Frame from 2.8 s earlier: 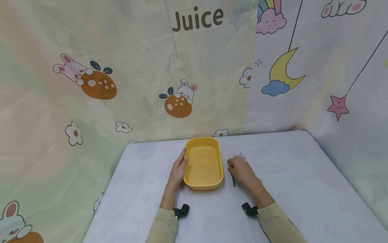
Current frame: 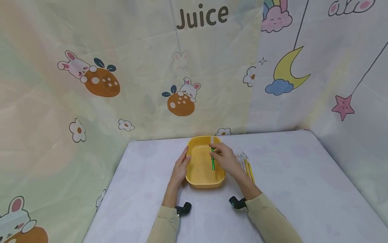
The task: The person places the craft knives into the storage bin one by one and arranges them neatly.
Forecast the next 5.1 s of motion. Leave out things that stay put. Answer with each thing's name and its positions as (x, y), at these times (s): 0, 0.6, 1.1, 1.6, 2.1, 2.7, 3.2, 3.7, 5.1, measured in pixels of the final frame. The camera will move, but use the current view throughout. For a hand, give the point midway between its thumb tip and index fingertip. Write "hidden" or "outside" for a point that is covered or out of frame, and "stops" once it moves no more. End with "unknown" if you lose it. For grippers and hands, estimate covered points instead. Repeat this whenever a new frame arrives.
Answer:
green craft knife: (213, 155) (203, 156) (199, 157) (197, 159) (197, 162) (198, 167) (196, 170) stops
right hand: (210, 150) (200, 151) (197, 152) (195, 155) (195, 159) (195, 163) (195, 168) (195, 168) (210, 149)

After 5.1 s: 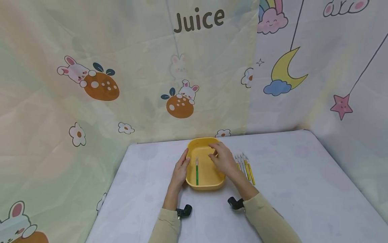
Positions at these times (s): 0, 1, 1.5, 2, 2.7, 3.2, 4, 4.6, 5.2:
right hand: (210, 150) (229, 146) (232, 147) (233, 149) (234, 153) (235, 160) (232, 164) (230, 168) (231, 160)

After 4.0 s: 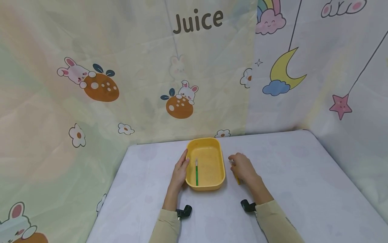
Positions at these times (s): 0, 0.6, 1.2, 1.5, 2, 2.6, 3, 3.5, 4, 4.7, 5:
gold craft knife: (236, 172) (233, 172) (233, 168) (232, 163) (230, 158) (224, 152) (218, 152) (209, 153) (203, 155) (201, 159) (201, 161)
right hand: (232, 164) (230, 168) (230, 160) (231, 155) (229, 152) (224, 148) (217, 148) (208, 150) (202, 153) (199, 157) (199, 159)

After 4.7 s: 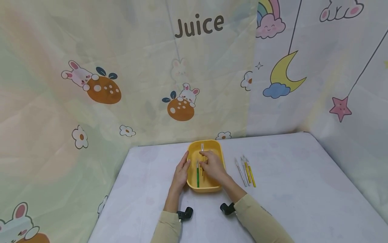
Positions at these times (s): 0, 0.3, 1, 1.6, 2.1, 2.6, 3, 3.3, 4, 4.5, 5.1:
gold craft knife: (202, 161) (202, 162) (201, 168) (202, 172) (201, 173) (200, 173) stops
right hand: (200, 159) (200, 161) (199, 166) (199, 171) (198, 173) (198, 174) (199, 166) (200, 163) (208, 153) (223, 150) (231, 149)

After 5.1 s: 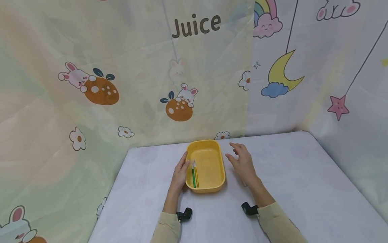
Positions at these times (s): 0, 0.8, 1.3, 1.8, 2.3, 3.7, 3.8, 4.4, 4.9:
pinkish silver craft knife: (240, 173) (240, 173) (240, 173) (240, 173) (237, 174) (232, 167) (232, 165) (229, 157) (220, 157)
right hand: (230, 149) (236, 153) (235, 158) (234, 161) (233, 169) (230, 159) (230, 158) (228, 152) (220, 153)

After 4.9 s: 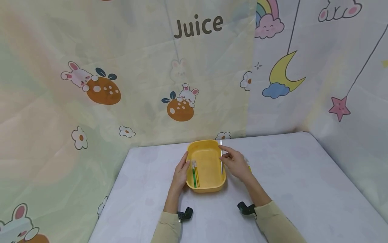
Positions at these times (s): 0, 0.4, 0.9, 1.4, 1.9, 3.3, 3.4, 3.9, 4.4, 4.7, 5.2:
pinkish silver craft knife: (221, 157) (217, 159) (212, 160) (207, 162) (203, 162) (200, 168) (200, 169) (201, 172) stops
right hand: (221, 153) (216, 154) (210, 155) (206, 156) (202, 157) (198, 163) (198, 163) (198, 167) (199, 168) stops

